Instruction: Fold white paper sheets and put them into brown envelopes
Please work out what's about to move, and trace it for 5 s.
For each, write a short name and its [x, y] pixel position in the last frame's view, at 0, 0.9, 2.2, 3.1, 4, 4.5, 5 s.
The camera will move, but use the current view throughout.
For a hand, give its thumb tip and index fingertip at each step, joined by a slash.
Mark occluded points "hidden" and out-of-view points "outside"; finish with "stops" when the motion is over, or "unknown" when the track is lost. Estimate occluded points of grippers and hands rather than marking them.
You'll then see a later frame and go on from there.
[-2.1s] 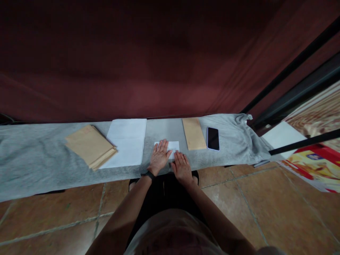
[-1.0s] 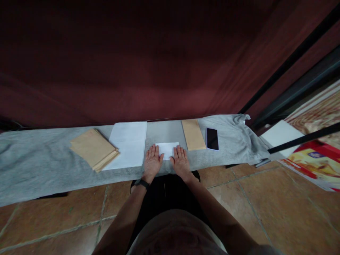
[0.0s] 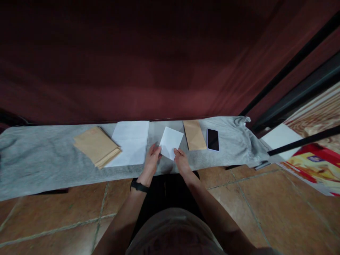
folded white paper sheet: [171, 143] [169, 151] stops
left hand: [159, 147]/[157, 144] [160, 150]/[162, 137] [169, 166]/[161, 155] [173, 155]/[167, 146] [167, 155]/[164, 146] [164, 154]/[158, 146] [177, 163]/[179, 155]
right hand: [174, 149]/[169, 149] [179, 155]/[177, 150] [174, 163]/[178, 153] [177, 162]/[179, 153] [172, 154]/[173, 145] [174, 154]/[179, 145] [176, 167]/[174, 159]

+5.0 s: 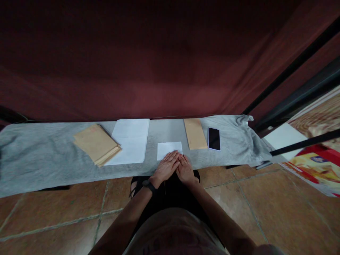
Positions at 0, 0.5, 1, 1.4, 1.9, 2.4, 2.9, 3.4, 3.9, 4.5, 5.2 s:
left hand: [177, 162]/[179, 154] [179, 154]/[179, 145] [175, 150]/[171, 142] [173, 168]/[174, 157] [173, 169]/[174, 158] [173, 170]/[172, 158] [166, 160]/[162, 149] [177, 158]/[175, 147] [170, 156]/[166, 145] [167, 156]/[162, 146] [173, 164]/[173, 155]
right hand: [176, 166]/[174, 158] [175, 166]/[174, 158] [175, 166]/[174, 157] [175, 163]/[173, 155] [173, 154]/[174, 146] [172, 158]/[174, 148] [174, 159]/[176, 148] [177, 159]/[176, 148] [175, 158]/[178, 147] [176, 159]/[181, 148] [176, 159]/[180, 149]

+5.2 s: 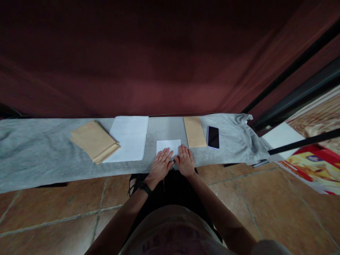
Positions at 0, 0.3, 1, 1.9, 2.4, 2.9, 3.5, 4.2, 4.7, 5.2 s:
folded white paper sheet: [169, 149] [169, 148] [169, 148] [170, 148] [169, 148] [170, 152] [169, 148] [171, 141] [167, 147] [167, 148]
left hand: [172, 162]/[173, 153] [168, 163]/[164, 151] [166, 164]/[163, 152] [172, 153]/[170, 144] [164, 157]/[169, 151] [162, 146]/[161, 143] [160, 150]/[158, 142] [161, 145]/[153, 141] [158, 149]/[155, 137] [173, 156]/[170, 146]
right hand: [176, 157]/[180, 147] [176, 157]/[180, 147] [173, 163]/[174, 152] [177, 163]/[179, 152] [178, 162]/[179, 152] [181, 146]/[179, 146] [169, 158]/[170, 148] [176, 145]/[173, 144] [180, 151]/[179, 144] [172, 159]/[170, 148]

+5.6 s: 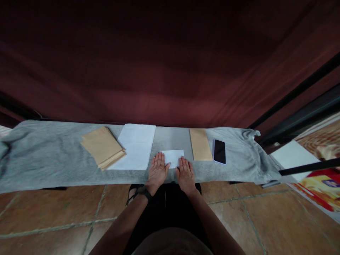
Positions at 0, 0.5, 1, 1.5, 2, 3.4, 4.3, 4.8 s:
left hand: [169, 165]/[166, 154] [176, 164]/[178, 154] [176, 166]/[172, 154] [174, 166]/[169, 154] [166, 164]/[162, 154] unknown
right hand: [177, 170]/[179, 159] [177, 164]/[177, 155] [177, 162]/[180, 153] [175, 171]/[179, 160] [177, 172]/[182, 160] [186, 162]/[186, 159] [174, 163]/[175, 156] [177, 165]/[177, 157]

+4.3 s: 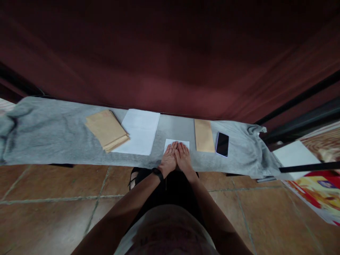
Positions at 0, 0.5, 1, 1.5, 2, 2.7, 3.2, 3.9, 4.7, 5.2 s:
folded white paper sheet: [177, 149] [177, 149] [177, 149] [176, 149] [177, 148] [177, 149] [177, 148] [177, 149] [176, 134] [177, 148]
left hand: [177, 157]/[180, 146] [178, 158]/[178, 147] [173, 160]/[169, 148] [182, 156]/[180, 146] [177, 151]/[175, 141] [176, 153]/[176, 143] [172, 155]/[169, 145] [174, 161]/[177, 153] [162, 141]/[158, 129] [174, 157]/[176, 148]
right hand: [177, 151]/[178, 144] [179, 154]/[179, 145] [180, 154]/[185, 145] [183, 155]/[186, 146] [182, 154]/[186, 145] [176, 158]/[181, 148] [179, 160]/[185, 149] [181, 158]/[180, 151] [185, 139]/[180, 137] [184, 159]/[180, 158]

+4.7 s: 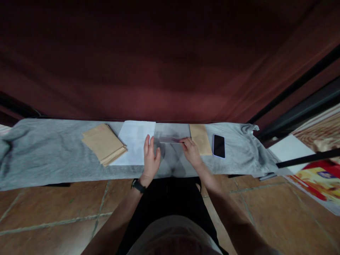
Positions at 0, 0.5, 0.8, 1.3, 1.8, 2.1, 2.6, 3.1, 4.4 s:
folded white paper sheet: [172, 141] [175, 155] stops
left hand: [159, 150]/[154, 138] [173, 164]/[174, 155] [178, 162]/[179, 152] [172, 160]/[168, 150] [177, 167]/[177, 157] [172, 166]/[169, 156] [169, 164]/[168, 157] [173, 160]/[170, 150] [179, 165]/[180, 155]
right hand: [181, 145]/[177, 143] [183, 165]/[178, 164] [179, 158]/[176, 153] [178, 158]/[181, 149] [181, 157]/[182, 149] [178, 155]/[178, 148] [180, 152]/[179, 147] [178, 161]/[181, 151] [179, 160]/[179, 153]

